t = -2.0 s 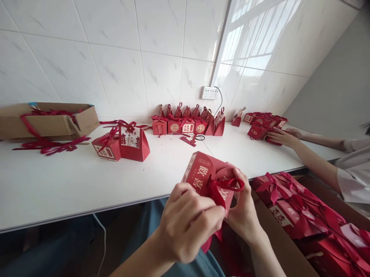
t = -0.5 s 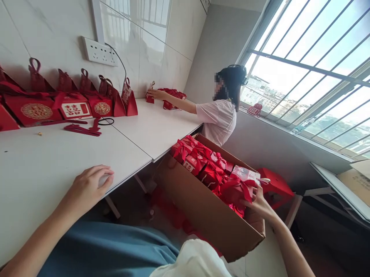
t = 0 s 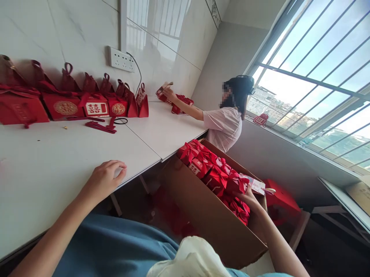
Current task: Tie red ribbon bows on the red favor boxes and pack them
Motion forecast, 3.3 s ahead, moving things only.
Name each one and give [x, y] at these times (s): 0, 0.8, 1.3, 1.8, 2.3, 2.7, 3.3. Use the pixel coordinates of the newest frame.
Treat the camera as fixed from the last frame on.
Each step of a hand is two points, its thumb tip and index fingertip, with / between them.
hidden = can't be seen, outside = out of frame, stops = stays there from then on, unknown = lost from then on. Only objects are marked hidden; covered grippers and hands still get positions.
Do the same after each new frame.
red triangular favor box with white cartoon panel: outside outside outside [8, 159] [23, 150] [9, 167] [9, 171]
left hand: [124, 169]/[125, 169] outside/[3, 189] outside outside outside outside outside

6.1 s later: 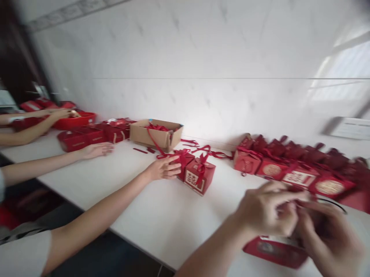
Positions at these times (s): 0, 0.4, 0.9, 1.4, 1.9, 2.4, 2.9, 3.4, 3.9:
red triangular favor box with white cartoon panel: [279, 245] [288, 231] [291, 231] [288, 232] [290, 231] stops
left hand: [295, 207]/[308, 195] [288, 207]/[316, 194] [286, 204]/[314, 193] [287, 203]/[313, 194] [286, 202]/[310, 194] [286, 203]/[309, 193] [285, 202]/[309, 194] [287, 204]/[311, 193] [284, 200]/[307, 192]

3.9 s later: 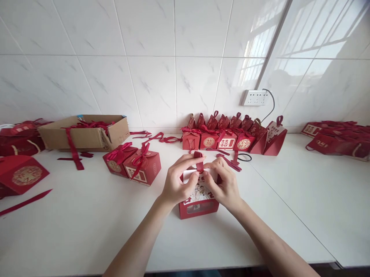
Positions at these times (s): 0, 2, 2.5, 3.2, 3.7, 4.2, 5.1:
red triangular favor box with white cartoon panel: [198, 195] [210, 193] [206, 191] [201, 200] [204, 192] stops
left hand: [196, 171]/[207, 159] [186, 173]/[183, 161] [185, 160]/[174, 147] [195, 169]/[188, 156] [199, 170]/[208, 167] [200, 168]/[208, 162] [201, 170]/[205, 167]
right hand: [205, 171]/[202, 171] [216, 169]/[213, 169] [214, 172]/[210, 170] [209, 172]/[206, 173] [209, 171]/[206, 169] [207, 172]/[205, 170] [209, 171]/[206, 173]

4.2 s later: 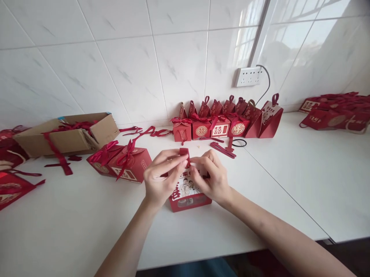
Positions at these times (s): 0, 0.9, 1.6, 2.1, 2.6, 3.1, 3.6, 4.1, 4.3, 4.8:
left hand: [184, 163]/[192, 156] [186, 166]/[190, 161] [182, 170]/[191, 158] stops

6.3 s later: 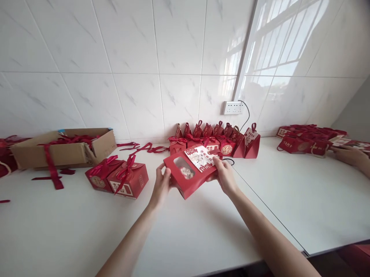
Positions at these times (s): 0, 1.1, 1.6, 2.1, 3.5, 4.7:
red triangular favor box with white cartoon panel: [193, 169] [195, 171] [193, 164] [194, 163] [194, 164] [222, 195]
left hand: [171, 168]/[171, 163] [171, 172]/[175, 171] [174, 169]/[176, 161] [181, 182]/[174, 158] [182, 175]/[171, 163] [201, 196]/[192, 194]
right hand: [208, 158]/[208, 165] [208, 161]/[207, 168] [219, 158]/[216, 168] [222, 157]/[219, 160] [218, 155]/[218, 162] [246, 191]/[243, 191]

